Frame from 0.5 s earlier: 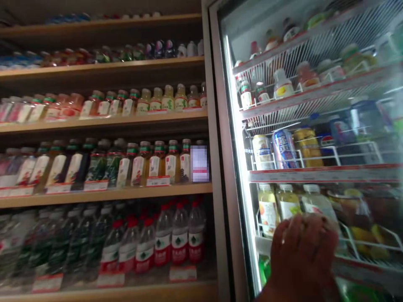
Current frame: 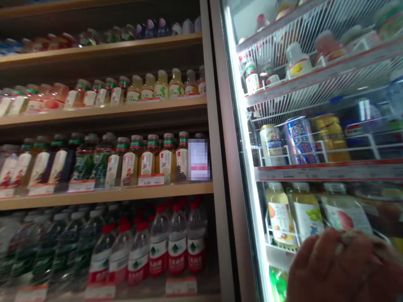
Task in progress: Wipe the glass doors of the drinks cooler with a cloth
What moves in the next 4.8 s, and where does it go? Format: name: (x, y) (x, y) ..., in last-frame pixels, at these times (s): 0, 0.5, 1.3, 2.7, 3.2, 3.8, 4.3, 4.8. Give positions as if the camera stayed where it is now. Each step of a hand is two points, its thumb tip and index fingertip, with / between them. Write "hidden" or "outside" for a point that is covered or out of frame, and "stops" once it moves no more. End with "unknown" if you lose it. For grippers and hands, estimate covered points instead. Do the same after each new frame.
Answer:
crumpled beige cleaning cloth: (359, 243) outside outside outside outside outside (346, 297) outside
left hand: (366, 290)/(376, 271) outside outside outside/(319, 289) unknown

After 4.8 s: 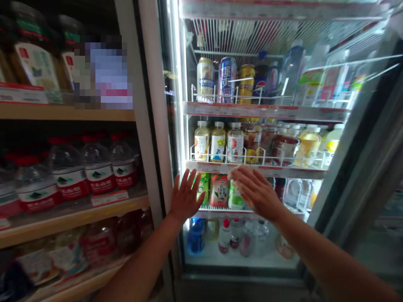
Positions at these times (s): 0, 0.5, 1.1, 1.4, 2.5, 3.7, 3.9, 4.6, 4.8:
crumpled beige cleaning cloth: (239, 174) (321, 174) (306, 176) (272, 180) (231, 168) (253, 188) (216, 223) (237, 235) (255, 214)
left hand: (204, 189)/(201, 174) (210, 184)/(208, 169) unknown
right hand: (242, 188)/(230, 180) (305, 182)/(312, 173) (298, 183)/(301, 171) (271, 184)/(270, 171) (234, 184)/(223, 171) (254, 202)/(250, 189) (220, 238)/(210, 231) (243, 248)/(231, 242) (258, 223)/(249, 215)

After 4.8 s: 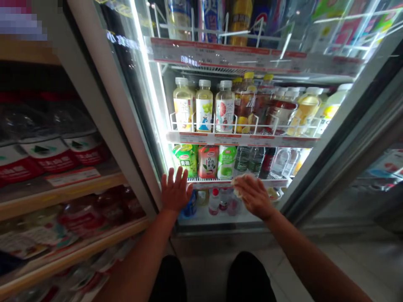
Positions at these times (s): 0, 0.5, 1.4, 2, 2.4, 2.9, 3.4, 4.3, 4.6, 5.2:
crumpled beige cleaning cloth: (241, 185) (222, 192) (208, 115) (211, 140) (274, 166) hidden hidden (279, 89) (190, 156) (204, 181)
left hand: (191, 183)/(186, 172) (191, 183)/(186, 172) (191, 183)/(187, 172) (191, 183)/(186, 172) (190, 183)/(186, 172) (189, 183)/(185, 172) (189, 183)/(184, 172) (187, 183)/(185, 173) (186, 185)/(180, 175) (205, 190)/(209, 179)
right hand: (243, 193)/(235, 186) (227, 202)/(218, 192) (212, 132)/(211, 103) (221, 154)/(209, 137) (270, 171)/(283, 158) unknown

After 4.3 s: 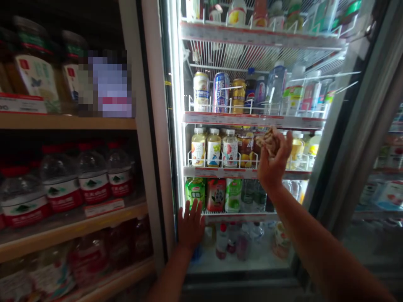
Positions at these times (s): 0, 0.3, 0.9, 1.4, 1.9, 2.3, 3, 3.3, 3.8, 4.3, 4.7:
crumpled beige cleaning cloth: (269, 141) (208, 188) (217, 212) (251, 174) (240, 149) (253, 192) (250, 196) (215, 158) (235, 178) (259, 213) (206, 163)
left hand: (200, 214)/(201, 203) (201, 216)/(199, 205) (217, 221)/(222, 209) (251, 191)/(260, 178) (244, 166)/(253, 153) (250, 204)/(262, 197) (248, 209)/(259, 202) (222, 174)/(225, 160) (234, 193)/(244, 183) (255, 226)/(264, 219) (214, 180)/(219, 167)
right hand: (264, 151)/(277, 133) (213, 201)/(204, 190) (272, 200)/(278, 188) (272, 201)/(277, 189) (272, 200)/(277, 187) (271, 201)/(273, 187) (271, 201)/(276, 187) stops

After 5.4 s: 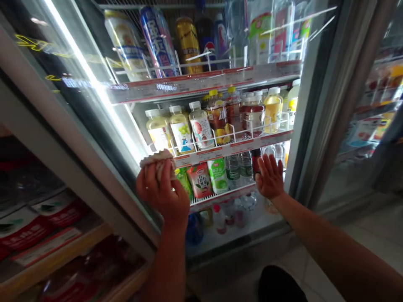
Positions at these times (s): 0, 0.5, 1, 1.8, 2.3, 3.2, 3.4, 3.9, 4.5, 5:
crumpled beige cleaning cloth: (157, 162) (206, 183) (227, 211) (205, 200) (229, 210) (166, 179) (182, 200) (147, 181) (162, 180) (215, 204)
left hand: (177, 177)/(174, 162) (209, 197)/(216, 187) (226, 219)/(235, 211) (210, 210)/(215, 201) (231, 219)/(237, 210) (182, 193)/(180, 180) (192, 212)/(191, 202) (167, 195)/(162, 182) (182, 192)/(176, 180) (215, 217)/(222, 206)
right hand: (257, 175)/(260, 161) (257, 174)/(260, 160) (257, 174)/(261, 160) (256, 179)/(262, 165) (254, 183)/(262, 168) stops

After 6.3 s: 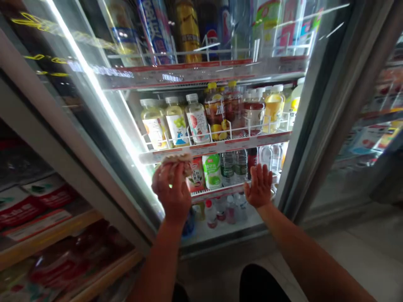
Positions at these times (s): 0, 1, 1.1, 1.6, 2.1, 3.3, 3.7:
crumpled beige cleaning cloth: (178, 164) (219, 154) (237, 169) (198, 147) (174, 135) (222, 139) (242, 166)
left hand: (183, 179)/(184, 166) (220, 169)/(224, 154) (232, 179)/(243, 168) (201, 164)/(205, 150) (187, 152)/(188, 135) (225, 158)/(230, 143) (239, 180)/(248, 168)
right hand: (245, 183)/(254, 169) (245, 182)/(252, 169) (245, 182)/(252, 169) (246, 182)/(253, 170) (265, 169)/(272, 154) stops

